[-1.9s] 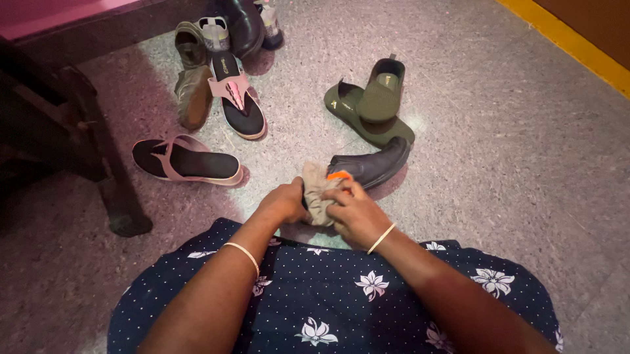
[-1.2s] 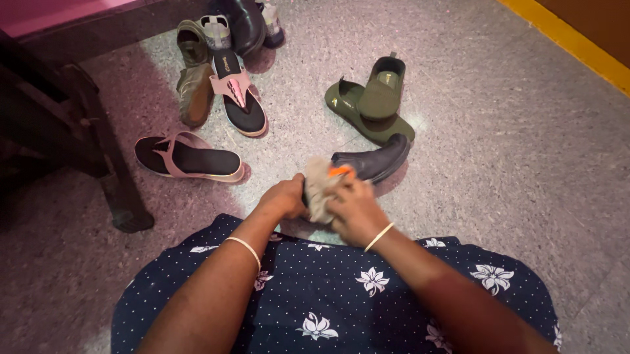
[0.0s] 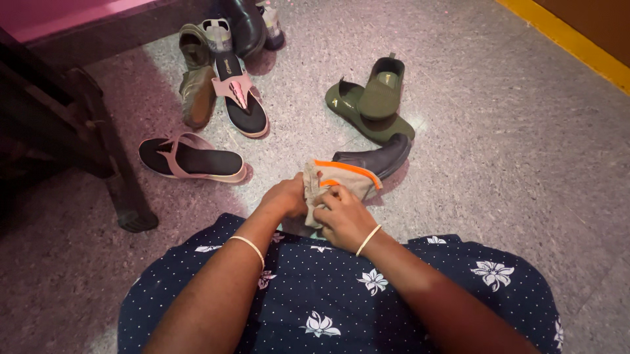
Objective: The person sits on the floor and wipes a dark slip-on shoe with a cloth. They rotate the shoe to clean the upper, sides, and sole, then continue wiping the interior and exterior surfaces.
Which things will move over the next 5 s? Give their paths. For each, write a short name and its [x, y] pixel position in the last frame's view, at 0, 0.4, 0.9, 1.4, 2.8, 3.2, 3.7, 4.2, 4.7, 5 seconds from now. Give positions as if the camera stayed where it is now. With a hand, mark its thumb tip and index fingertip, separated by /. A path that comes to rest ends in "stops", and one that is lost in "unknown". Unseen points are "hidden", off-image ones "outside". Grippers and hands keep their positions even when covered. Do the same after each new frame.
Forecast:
black leather slip-on shoe: [360, 164] [355, 172] [360, 176] [352, 142] [464, 119] [355, 136] [354, 156] [360, 190] [352, 225] [349, 216]
beige cloth with orange trim: [335, 184] [399, 155] [356, 174] [408, 139] [383, 167] [406, 221] [428, 164] [366, 166] [383, 148] [375, 144]
left hand: [312, 215]/[301, 182] [314, 220]/[301, 183] [318, 206]/[306, 183] [324, 172]/[311, 170] [343, 140]/[350, 123] [316, 130]/[353, 129] [307, 125]/[355, 131] [332, 153]/[356, 150] [338, 145]/[360, 143] [328, 126]/[362, 119]
right hand: [325, 229]/[317, 218] [400, 186]/[397, 175] [346, 214]/[342, 207] [434, 155]/[439, 149] [440, 176]/[438, 153] [373, 161]/[360, 149] [462, 135]/[449, 125] [353, 204]/[349, 189] [373, 178]/[374, 156] [366, 177]/[365, 159]

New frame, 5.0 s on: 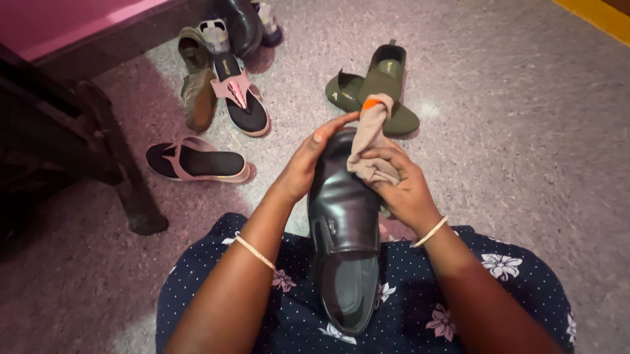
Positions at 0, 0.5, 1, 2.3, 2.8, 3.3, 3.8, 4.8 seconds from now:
black leather slip-on shoe: [345, 224] [340, 233] [338, 238] [343, 240] [345, 234] [354, 243] [355, 239] [347, 232]
beige cloth with orange trim: [372, 145] [337, 177] [332, 193] [349, 194] [392, 152] [374, 158] [401, 185] [397, 166]
left hand: [317, 132]/[356, 120] [312, 113]/[361, 122] [309, 118]/[346, 127] [310, 119]/[354, 122] [295, 115]/[361, 119] [372, 173]/[378, 157] [374, 177]/[381, 146] [329, 132]/[363, 131]
right hand: [364, 180]/[362, 161] [338, 215]/[336, 182] [323, 215]/[320, 180] [332, 235]/[321, 220] [385, 161]/[389, 138] [369, 168]/[363, 154] [394, 158]/[391, 150] [393, 170]/[393, 142]

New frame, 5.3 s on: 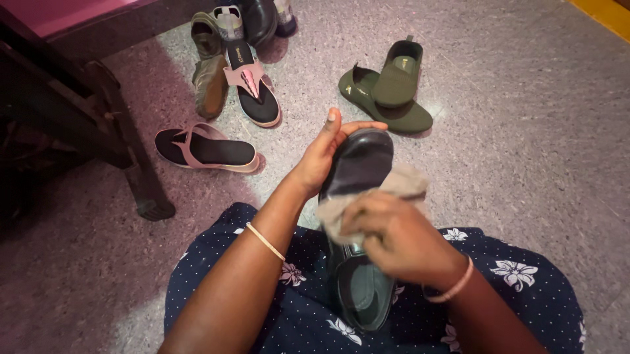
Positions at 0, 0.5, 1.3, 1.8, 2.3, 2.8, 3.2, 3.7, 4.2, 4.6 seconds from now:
black leather slip-on shoe: [354, 241] [360, 227] [355, 236] [353, 225] [348, 226] [351, 225] [355, 235] [357, 227] [365, 227] [361, 202]
beige cloth with orange trim: [372, 200] [383, 149] [360, 199] [434, 179] [386, 187] [360, 182] [350, 193] [380, 207] [442, 180] [372, 248]
left hand: [331, 109]/[384, 128] [330, 111]/[386, 128] [331, 109]/[381, 128] [331, 111]/[373, 126] [328, 111]/[371, 126] [321, 112]/[367, 128] [324, 109]/[372, 128] [332, 112]/[375, 128] [359, 144]/[387, 121] [364, 145]/[382, 128]
right hand: [371, 240]/[346, 236] [386, 175]/[369, 163] [377, 228]/[364, 204] [539, 145]/[454, 127] [392, 228]/[388, 188] [374, 216]/[349, 173] [319, 242]/[314, 209] [386, 207]/[370, 190] [484, 157]/[449, 159] [376, 307]/[354, 276]

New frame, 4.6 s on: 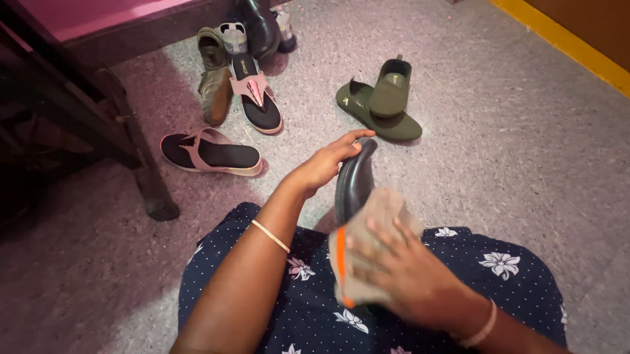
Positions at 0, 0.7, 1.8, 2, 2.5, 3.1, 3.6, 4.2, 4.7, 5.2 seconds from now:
black leather slip-on shoe: [354, 202] [357, 201] [356, 226] [354, 226] [354, 228] [349, 229] [349, 227] [342, 231] stops
beige cloth with orange trim: [366, 241] [348, 238] [398, 155] [345, 183] [371, 169] [377, 178] [384, 206] [377, 163] [366, 234] [366, 174]
left hand: [356, 149]/[371, 136] [358, 150]/[371, 136] [344, 144]/[370, 134] [344, 138]/[366, 140] [342, 138]/[365, 142] [344, 144]/[358, 145] [346, 132]/[350, 130] [353, 136]/[352, 148] [341, 136]/[341, 147] [349, 139]/[344, 151]
right hand: [371, 295]/[350, 266] [363, 257]/[343, 232] [403, 152]/[401, 137] [360, 194]/[345, 182] [377, 173]/[373, 159] [383, 175]/[382, 164] [381, 183]/[365, 178] [381, 157]/[380, 149] [369, 240]/[362, 235] [369, 174]/[363, 162]

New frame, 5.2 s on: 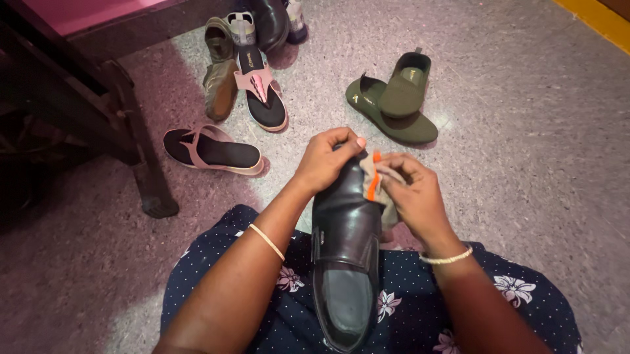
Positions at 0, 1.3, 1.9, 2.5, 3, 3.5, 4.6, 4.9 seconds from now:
black leather slip-on shoe: [345, 244] [347, 238] [356, 245] [358, 250] [357, 258] [354, 249] [348, 238] [389, 201]
beige cloth with orange trim: [379, 182] [382, 212] [367, 190] [364, 194] [338, 228] [345, 251] [379, 232] [434, 203]
left hand: [362, 142]/[356, 154] [348, 141]/[352, 136] [362, 149]/[367, 149] [367, 155]/[370, 154] [367, 155]/[370, 157] [366, 153]/[370, 154] [341, 138]/[346, 147] [319, 130]/[322, 126]
right hand: [382, 181]/[376, 168] [382, 210]/[379, 204] [366, 181]/[365, 171] [363, 189]/[363, 180] [333, 236]/[331, 231] [349, 269]/[344, 257] [381, 256]/[380, 233] [426, 207]/[434, 196]

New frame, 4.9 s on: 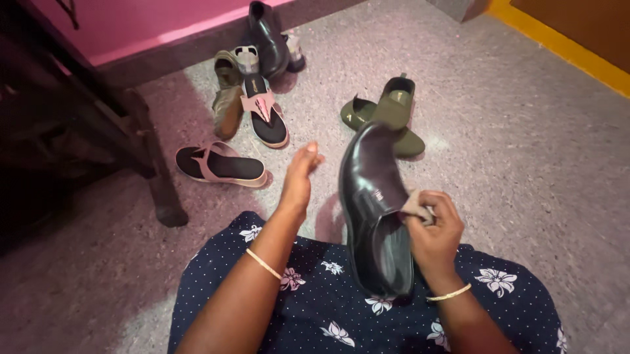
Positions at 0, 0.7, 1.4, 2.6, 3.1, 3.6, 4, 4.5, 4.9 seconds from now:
black leather slip-on shoe: [376, 208] [358, 194] [370, 211] [373, 217] [376, 211] [351, 193] [350, 215] [350, 180] [351, 180]
beige cloth with orange trim: [416, 208] [419, 177] [414, 146] [373, 228] [356, 220] [441, 178] [382, 207] [395, 193] [386, 230]
left hand: [311, 146]/[315, 143] [337, 163]/[359, 181] [356, 170]/[371, 194] [376, 235]/[377, 215] [369, 239]/[377, 206] [331, 152]/[354, 174] [350, 162]/[371, 174] [315, 145]/[359, 163] [307, 145]/[355, 151]
right hand: [410, 213]/[416, 202] [430, 163]/[433, 143] [409, 151]/[412, 134] [372, 189]/[372, 182] [368, 211]/[357, 197] [453, 179]/[443, 168] [373, 174]/[370, 155] [412, 194]/[414, 156] [382, 201]/[374, 195]

